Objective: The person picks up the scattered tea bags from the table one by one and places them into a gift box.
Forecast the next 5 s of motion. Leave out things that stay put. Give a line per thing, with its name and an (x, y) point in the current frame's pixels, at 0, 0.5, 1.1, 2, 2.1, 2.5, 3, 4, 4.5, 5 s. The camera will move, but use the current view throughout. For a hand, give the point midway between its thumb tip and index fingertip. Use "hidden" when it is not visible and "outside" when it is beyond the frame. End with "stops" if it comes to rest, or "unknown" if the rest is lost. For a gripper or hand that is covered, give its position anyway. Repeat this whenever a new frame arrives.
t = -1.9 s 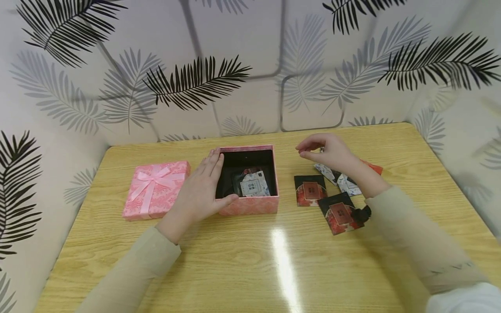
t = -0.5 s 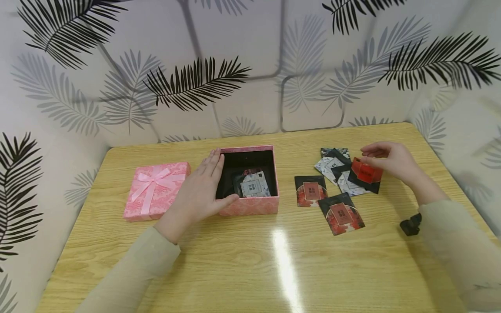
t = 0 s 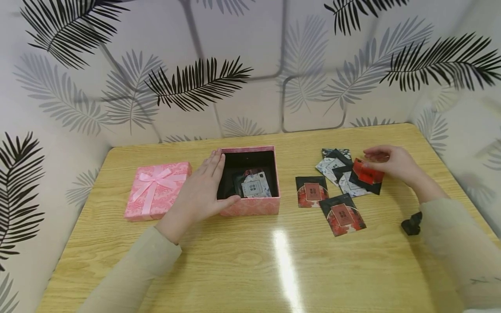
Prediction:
red and black tea bag: (366, 176) (366, 175) (367, 175) (370, 168) (371, 166) (366, 158) (348, 152) (293, 147) (270, 153) (254, 166)
right hand: (355, 159) (354, 166) (354, 165) (355, 151) (355, 150) (350, 144) (334, 136) (283, 130) (261, 137) (246, 152)

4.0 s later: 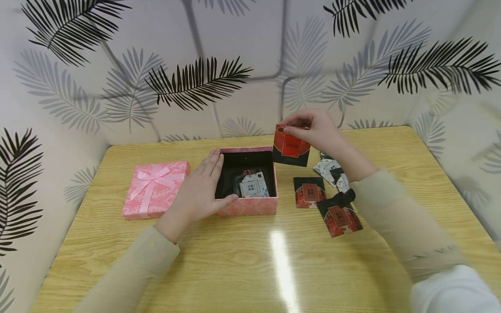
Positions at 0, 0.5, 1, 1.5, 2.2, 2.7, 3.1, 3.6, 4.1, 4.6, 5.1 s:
red and black tea bag: (291, 146) (268, 152) (252, 165) (250, 178) (251, 183) (258, 186) stops
right hand: (282, 130) (260, 137) (245, 151) (244, 165) (244, 169) (245, 164) (252, 158) (274, 147) (298, 145) (320, 148) (341, 154)

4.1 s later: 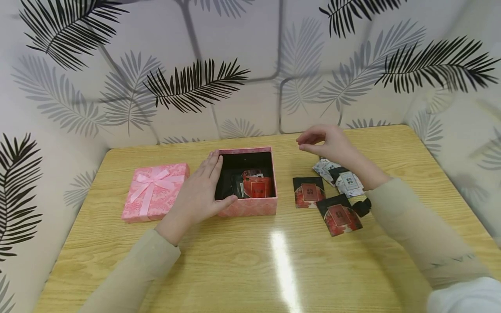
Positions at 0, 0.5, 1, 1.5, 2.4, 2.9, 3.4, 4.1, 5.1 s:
white and black tea bag: (347, 182) (347, 182) (347, 182) (347, 182) (347, 182) (349, 181) (349, 180) (352, 171) (337, 156)
right hand: (296, 145) (319, 148) (339, 154) (347, 159) (344, 165) (342, 168) (344, 167) (352, 155) (337, 138)

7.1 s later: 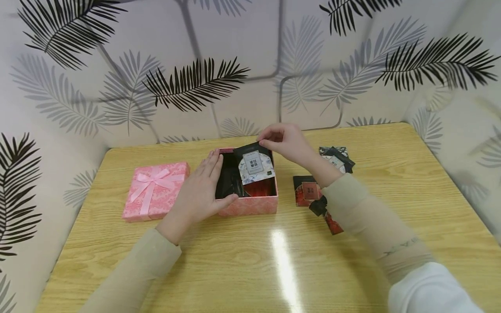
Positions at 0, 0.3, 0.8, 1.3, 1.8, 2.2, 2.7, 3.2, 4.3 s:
white and black tea bag: (254, 163) (250, 173) (250, 179) (251, 183) stops
right hand: (260, 143) (256, 152) (253, 161) (252, 164) (252, 163) (258, 155) (282, 146) (308, 139) (330, 145)

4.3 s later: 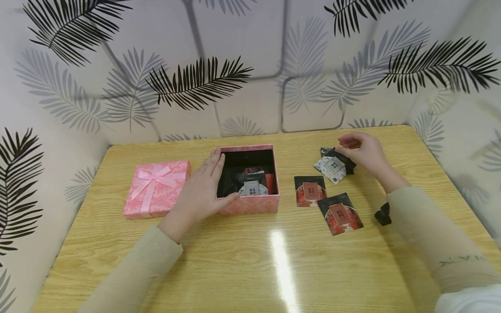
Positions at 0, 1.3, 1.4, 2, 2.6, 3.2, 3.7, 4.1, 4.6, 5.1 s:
white and black tea bag: (334, 166) (334, 167) (334, 167) (335, 167) (338, 166) (337, 162) (331, 154) (321, 151) (305, 152) (284, 151)
right hand: (331, 146) (328, 155) (328, 157) (329, 157) (332, 150) (330, 144) (323, 135) (314, 133) (297, 133) (278, 132)

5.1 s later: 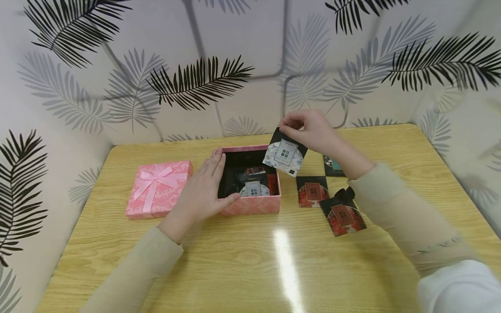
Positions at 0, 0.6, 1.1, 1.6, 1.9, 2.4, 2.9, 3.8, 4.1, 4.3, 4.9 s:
white and black tea bag: (285, 151) (259, 166) (254, 178) (256, 185) stops
right hand: (280, 132) (256, 146) (249, 161) (247, 166) (247, 165) (249, 160) (267, 147) (313, 138) (322, 139) (326, 140) (333, 145)

